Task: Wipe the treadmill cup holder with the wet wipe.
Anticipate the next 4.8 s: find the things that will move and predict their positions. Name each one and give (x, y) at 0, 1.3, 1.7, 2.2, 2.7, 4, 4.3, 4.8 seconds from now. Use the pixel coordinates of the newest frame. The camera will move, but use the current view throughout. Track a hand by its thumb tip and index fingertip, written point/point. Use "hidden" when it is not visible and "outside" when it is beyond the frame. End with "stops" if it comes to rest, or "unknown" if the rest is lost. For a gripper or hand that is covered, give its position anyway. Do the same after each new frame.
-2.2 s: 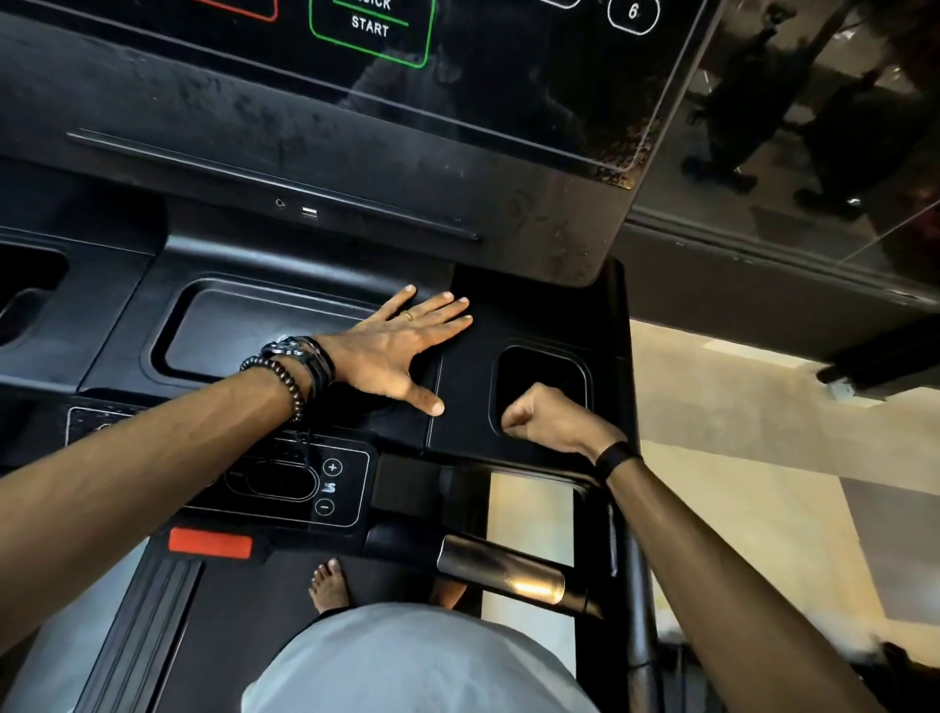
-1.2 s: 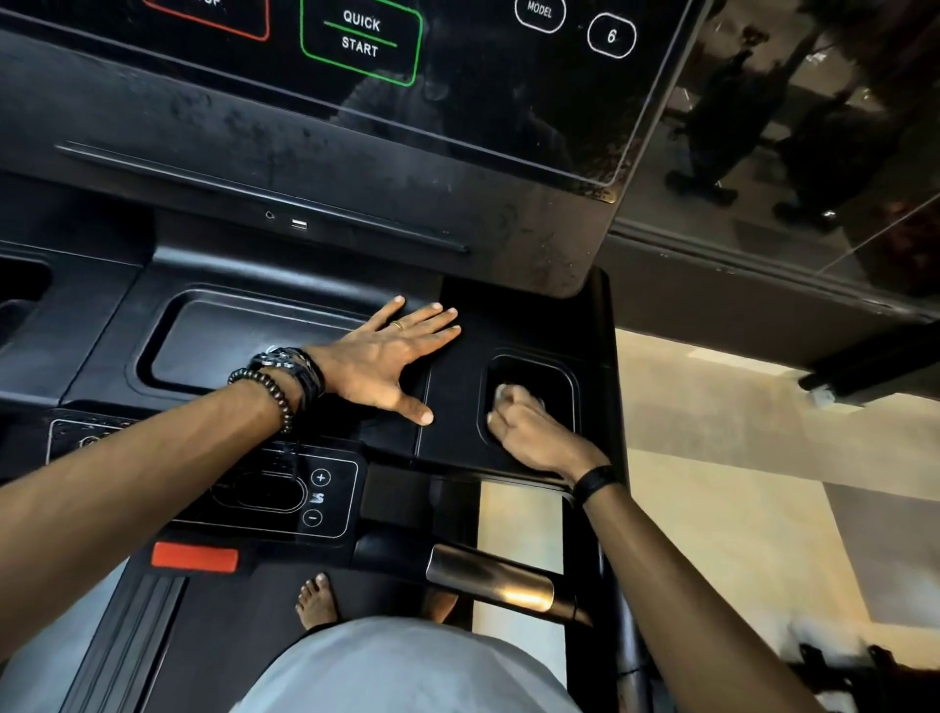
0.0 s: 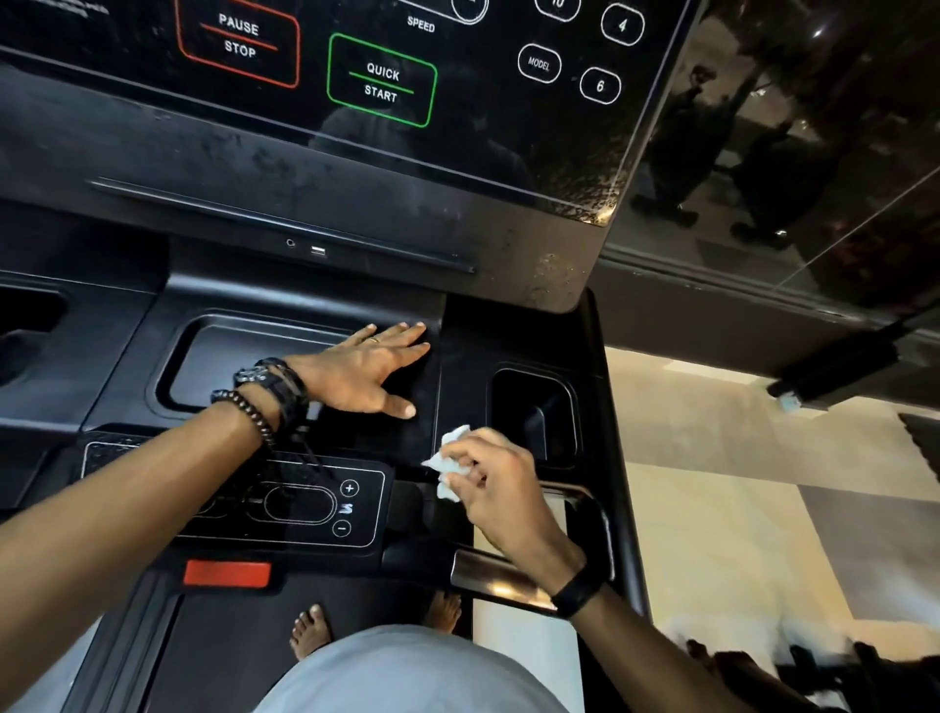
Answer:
white wet wipe: (448, 462) (417, 432) (355, 423) (256, 423) (129, 442) (287, 303) (402, 329) (417, 347)
left hand: (412, 404)/(425, 334) (320, 415)/(292, 323) (304, 378)/(273, 302) (71, 314)/(76, 293) (83, 321)/(110, 296) (147, 317)/(151, 293) (160, 312)/(149, 301) (161, 305)/(145, 297)
right hand: (456, 467)/(443, 451) (428, 445)/(420, 443) (362, 449)/(361, 442) (252, 437)/(244, 430) (133, 432)/(122, 427) (297, 304)/(287, 305) (410, 329)/(401, 325) (424, 348)/(416, 348)

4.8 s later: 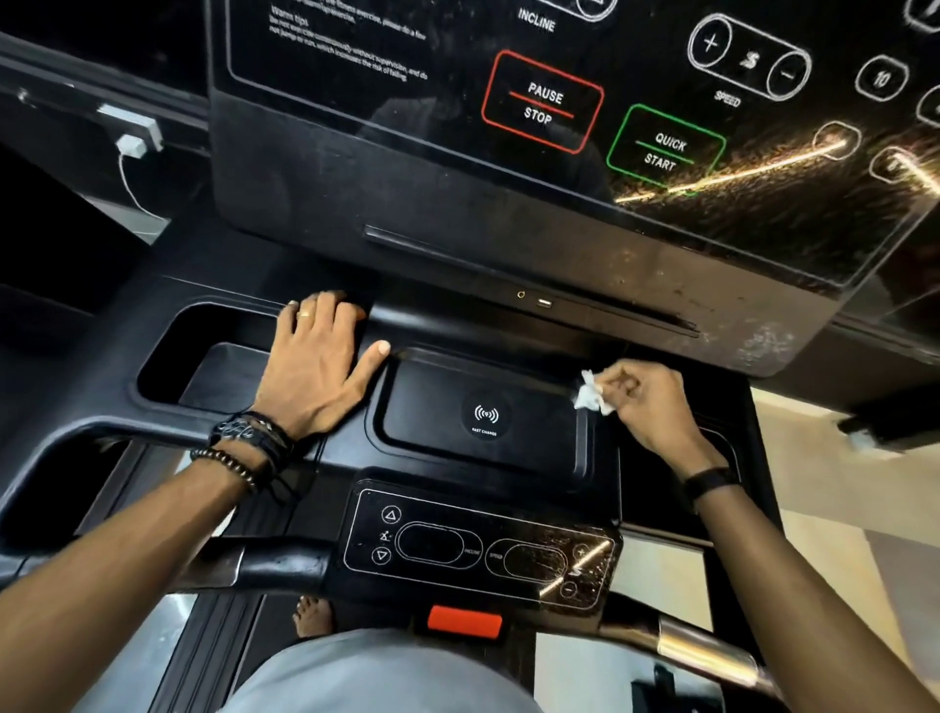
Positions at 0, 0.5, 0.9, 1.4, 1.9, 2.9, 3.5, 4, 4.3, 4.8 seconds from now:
white wet wipe: (592, 393) (569, 491) (542, 472) (510, 413) (452, 452) (390, 369) (557, 411) (460, 435) (463, 376) (575, 358)
left hand: (379, 340)/(351, 326) (378, 339)/(352, 326) (377, 336)/(352, 325) (374, 334)/(352, 328) (372, 338)/(353, 331) (352, 342)/(350, 326) stops
right hand: (596, 392)/(595, 394) (569, 488)/(574, 492) (565, 473)/(558, 482) (530, 408)/(524, 413) (479, 430)/(473, 439) (411, 361)/(405, 366) (577, 416)/(564, 418) (490, 408)/(479, 412) (487, 386)/(456, 383) (542, 421)/(568, 363)

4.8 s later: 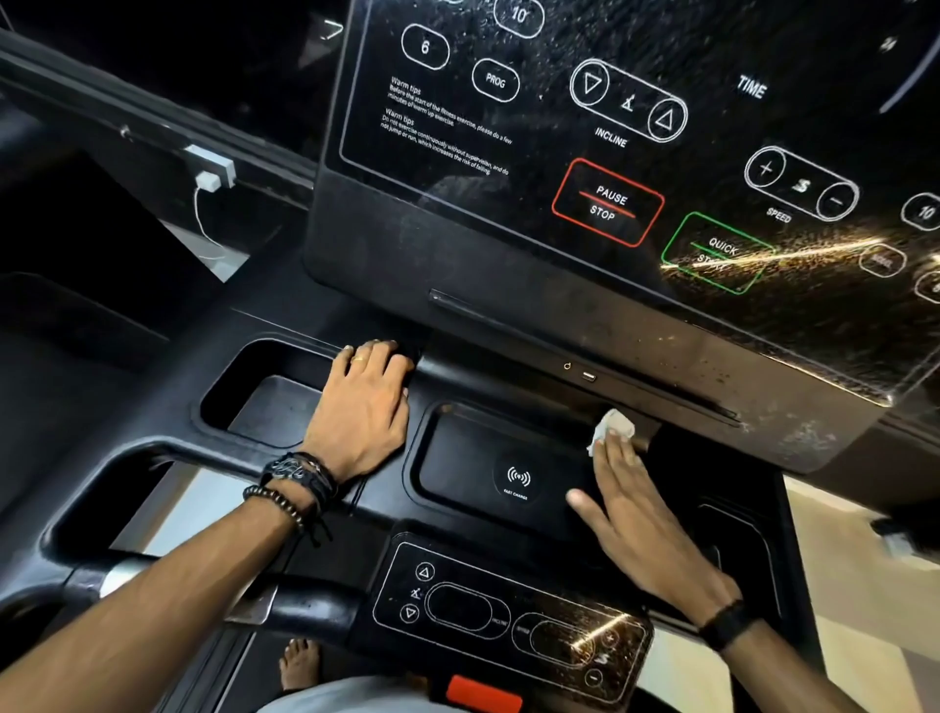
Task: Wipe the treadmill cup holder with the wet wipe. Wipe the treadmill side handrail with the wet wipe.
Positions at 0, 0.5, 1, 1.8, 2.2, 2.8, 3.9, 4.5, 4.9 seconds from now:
white wet wipe: (611, 429) (491, 368) (514, 382) (531, 438) (401, 432) (325, 482) (330, 377) (324, 325) (320, 292)
left hand: (400, 395)/(401, 374) (401, 395)/(400, 375) (401, 394)/(401, 376) (379, 396)/(385, 377) (243, 399)/(241, 382) (208, 422)/(204, 408) (178, 384)/(185, 367) (180, 378)/(184, 365) (182, 377)/(182, 363)
right hand: (574, 489)/(602, 433) (467, 443)/(495, 370) (514, 452)/(529, 385) (526, 487)/(506, 437) (414, 427)/(400, 411) (346, 459)/(338, 464) (358, 420)/(337, 402) (309, 330)/(376, 305) (301, 321)/(374, 302)

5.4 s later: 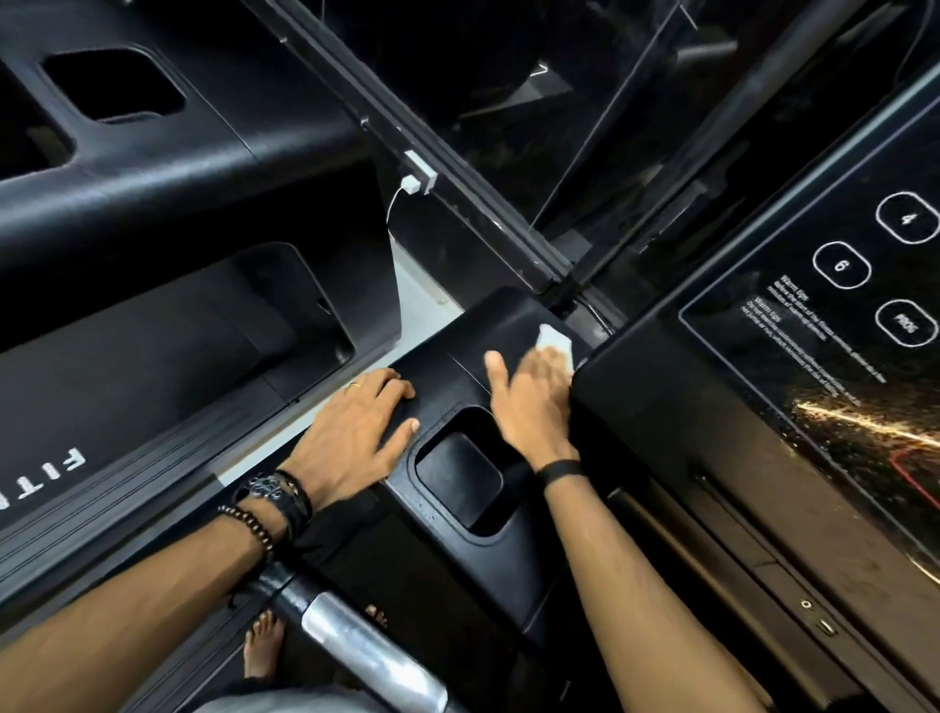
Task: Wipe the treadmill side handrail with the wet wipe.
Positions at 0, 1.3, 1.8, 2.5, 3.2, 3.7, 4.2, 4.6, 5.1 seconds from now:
white wet wipe: (554, 344) (546, 303) (522, 296) (456, 314) (382, 358) (442, 342) (494, 356) (390, 404) (360, 422)
left hand: (415, 421)/(408, 400) (416, 419)/(405, 399) (346, 426)/(340, 405) (337, 421)/(331, 417) (327, 416)/(321, 420) stops
right hand: (486, 364)/(536, 362) (500, 312)/(536, 315) (475, 298)/(497, 315) (428, 325)/(451, 330) (396, 316)/(406, 325) (446, 360)/(440, 342) (461, 418)/(467, 368) (416, 430)/(417, 377) (378, 471)/(377, 400)

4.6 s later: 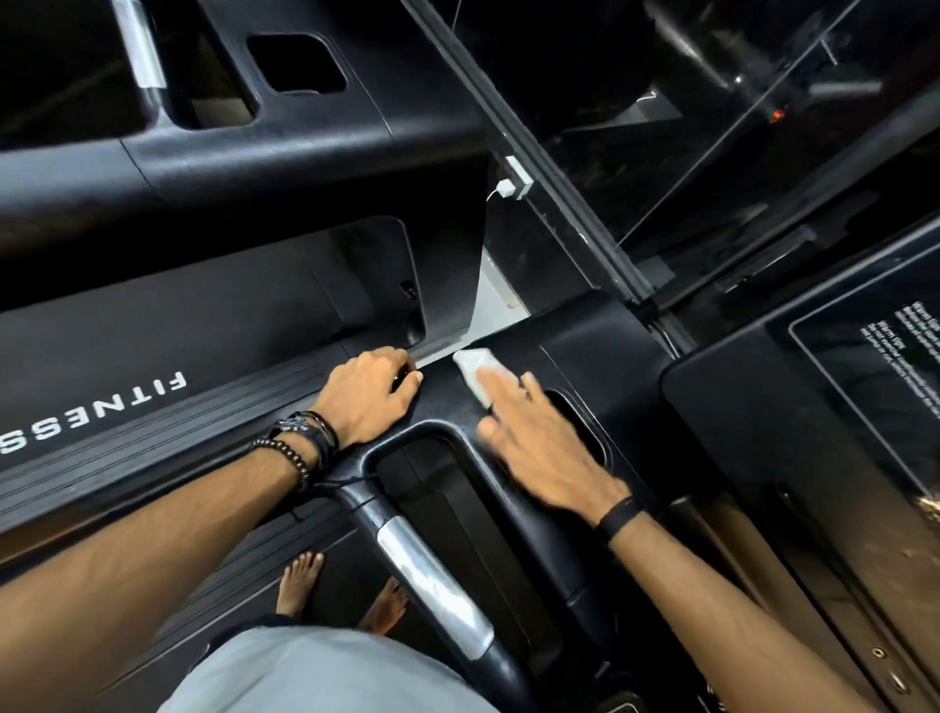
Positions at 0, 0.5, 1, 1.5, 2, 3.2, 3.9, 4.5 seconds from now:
white wet wipe: (479, 370) (453, 378) (460, 378) (490, 331) (384, 386) (463, 445) (624, 520) (622, 430)
left hand: (418, 373)/(411, 375) (416, 369)/(411, 372) (415, 369)/(411, 374) (386, 348)/(379, 352) (356, 333)/(354, 337) (468, 359)/(454, 369) stops
right hand: (500, 397)/(507, 352) (464, 424)/(469, 363) (463, 440)/(465, 375) (460, 327)/(479, 319) (401, 400)/(397, 373) (482, 453)/(472, 447) (639, 538)/(615, 519) (628, 460)/(610, 445)

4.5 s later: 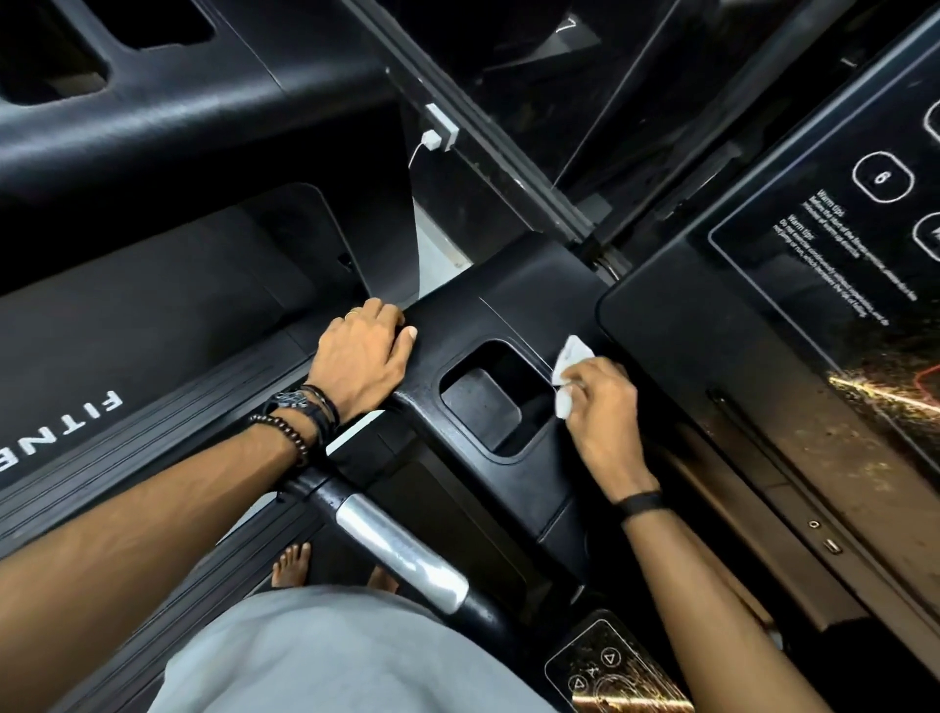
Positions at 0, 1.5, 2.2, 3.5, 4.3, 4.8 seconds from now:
white wet wipe: (570, 368) (537, 326) (467, 305) (453, 407) (475, 427) (486, 439)
left hand: (406, 328)/(391, 331) (407, 328)/(393, 332) (407, 329)/(395, 330) (386, 339)/(392, 326) stops
right hand: (579, 395)/(561, 383) (551, 340)/(540, 335) (483, 328)/(466, 318) (476, 415)/(471, 427) (452, 340)/(459, 416) (447, 365)/(482, 444)

